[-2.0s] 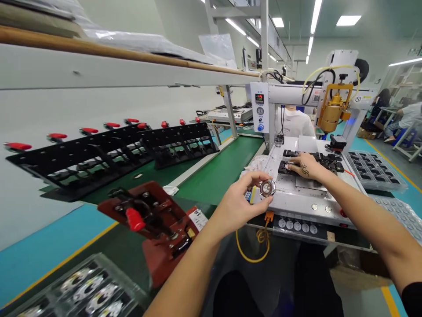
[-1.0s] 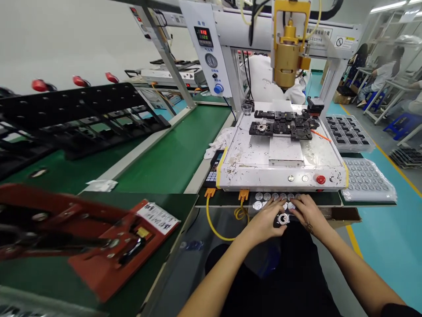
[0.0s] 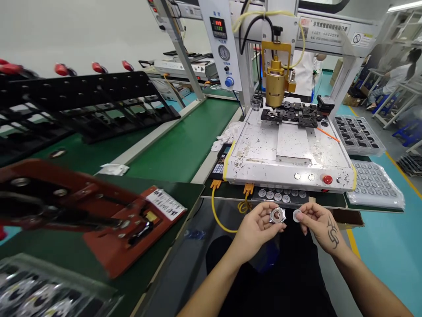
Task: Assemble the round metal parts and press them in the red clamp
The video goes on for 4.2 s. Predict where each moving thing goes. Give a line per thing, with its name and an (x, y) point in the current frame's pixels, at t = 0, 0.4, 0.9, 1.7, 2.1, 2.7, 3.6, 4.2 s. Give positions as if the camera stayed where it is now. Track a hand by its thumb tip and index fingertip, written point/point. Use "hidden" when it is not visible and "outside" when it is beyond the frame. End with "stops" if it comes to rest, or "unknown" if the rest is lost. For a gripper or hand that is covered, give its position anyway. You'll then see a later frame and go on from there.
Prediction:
round metal watch case: (278, 216) (251, 233) (242, 242) (244, 244) (241, 244) (210, 261) outside (83, 271)
small silver disc cover: (297, 215) (279, 227) (264, 234) (260, 238) (257, 235) (237, 234) (200, 218) (155, 224)
left hand: (284, 225)/(277, 209) (257, 229)/(263, 216) (253, 238)/(261, 220) (257, 241)/(264, 223) (254, 243)/(257, 216) (238, 242)/(240, 239) (29, 215)/outside (68, 250)/(75, 254)
right hand: (296, 213)/(298, 213) (279, 221)/(283, 227) (267, 228)/(273, 235) (264, 232)/(269, 238) (260, 237)/(256, 234) (240, 241)/(241, 229) (206, 228)/(193, 212) (159, 232)/(147, 221)

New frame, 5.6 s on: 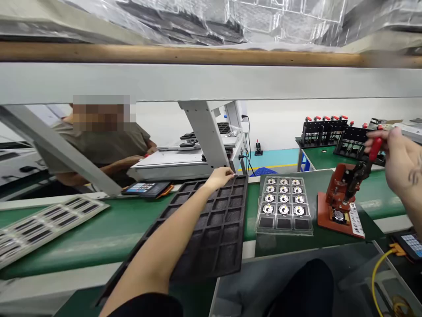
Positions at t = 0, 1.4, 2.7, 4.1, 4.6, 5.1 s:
round metal watch case: (234, 175) (241, 181) (241, 181) (241, 181) (241, 181) hidden
round metal watch case: (299, 210) (358, 239) outside hidden hidden hidden
red toggle clamp lever: (376, 146) (363, 183) stops
left hand: (239, 174)/(234, 176) (350, 234)/(360, 242) outside unknown
right hand: (393, 140)/(368, 141) outside/(413, 273) outside unknown

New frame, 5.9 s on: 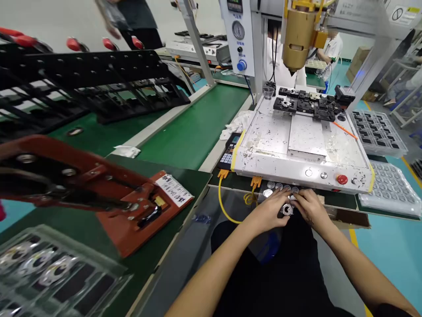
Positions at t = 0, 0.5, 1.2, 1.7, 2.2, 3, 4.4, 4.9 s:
round metal watch case: (288, 210) (292, 198) (261, 227) (255, 232) (256, 236) (257, 231) (231, 228) (202, 223)
small silver disc cover: (292, 198) (289, 204) (281, 216) (268, 228) (260, 235) (259, 228) (238, 220) (213, 212)
left hand: (287, 217)/(293, 206) (292, 205)/(294, 198) (259, 229)/(261, 213) (252, 236)/(260, 215) (255, 240)/(263, 217) (259, 238)/(263, 216) (144, 248)/(159, 237) unknown
right hand: (294, 201)/(290, 196) (320, 210)/(318, 209) (283, 212)/(285, 215) (271, 223)/(277, 230) (263, 228)/(269, 236) (263, 230)/(272, 230) (239, 230)/(227, 214) unknown

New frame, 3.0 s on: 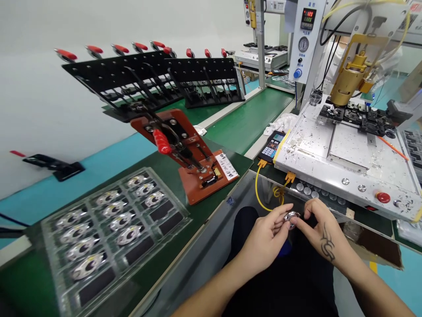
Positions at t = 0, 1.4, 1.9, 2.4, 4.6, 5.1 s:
round metal watch case: hidden hidden hidden (180, 195) hidden outside
round metal watch case: (291, 217) (279, 203) (257, 193) (238, 184) (189, 193) (189, 193)
small silver disc cover: (291, 216) (281, 200) (261, 189) (245, 180) hidden hidden
left hand: (291, 223)/(295, 206) (238, 190)/(240, 189) unknown
right hand: (294, 218)/(303, 221) (280, 209)/(274, 192) unknown

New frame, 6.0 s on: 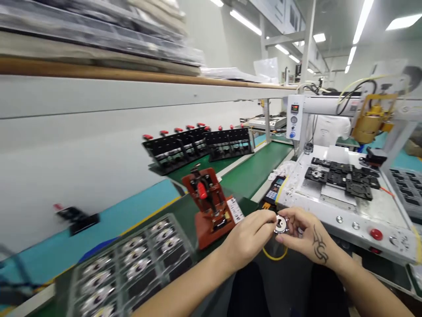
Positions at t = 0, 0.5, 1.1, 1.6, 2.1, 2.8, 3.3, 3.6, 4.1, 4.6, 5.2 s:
round metal watch case: hidden (312, 168) (316, 159) (281, 182) (286, 214) (314, 250) (313, 253) (314, 250) (321, 247) (302, 249) (301, 252)
round metal watch case: (281, 225) (386, 209) (340, 172) (316, 171) (327, 167) (327, 167) (327, 167) hidden hidden hidden hidden
small silver disc cover: hidden hidden hidden hidden hidden (320, 241) (319, 242) (328, 246) (345, 255) (318, 250) (305, 255)
left hand: (274, 229)/(278, 233) (317, 176)/(318, 166) (318, 165)/(316, 157) (285, 189)/(283, 176) (288, 221)/(287, 207) (313, 262)/(319, 250) (311, 263)/(318, 251) (312, 262)/(317, 250) (322, 256)/(323, 245) (301, 246)/(303, 239) (297, 250)/(304, 241)
right hand: (277, 238)/(277, 219) (366, 217)/(368, 205) (329, 178)/(332, 173) (312, 174)/(315, 174) (399, 217)/(406, 219) (322, 243)/(318, 239) (321, 245)/(316, 240) (325, 256)/(317, 256) (347, 251)/(344, 252) (320, 244)/(322, 254) (309, 249)/(314, 261)

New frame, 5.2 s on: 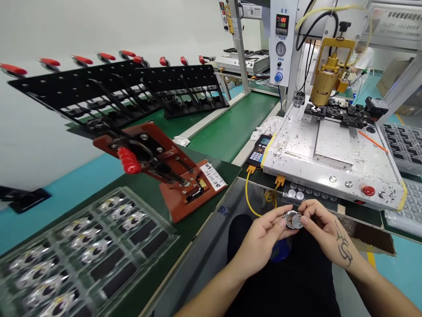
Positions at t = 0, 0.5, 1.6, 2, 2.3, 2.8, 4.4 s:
round metal watch case: (292, 219) (291, 221) (281, 214) (263, 224) (245, 206) (208, 190) (166, 210)
small silver disc cover: (296, 221) (293, 223) (282, 211) (268, 219) (258, 194) (223, 182) hidden
red toggle clamp lever: (129, 160) (129, 160) (129, 160) (129, 160) (147, 164) (78, 77) (136, 99)
left hand: (288, 220)/(294, 207) (291, 221)/(295, 207) (283, 218)/(282, 214) (268, 219)/(268, 219) (141, 174)/(153, 197) outside unknown
right hand: (302, 216)/(305, 225) (297, 218)/(300, 226) (284, 215)/(285, 215) (274, 228)/(261, 212) (261, 204)/(255, 189) (221, 191)/(222, 179) (57, 56)/(96, 92)

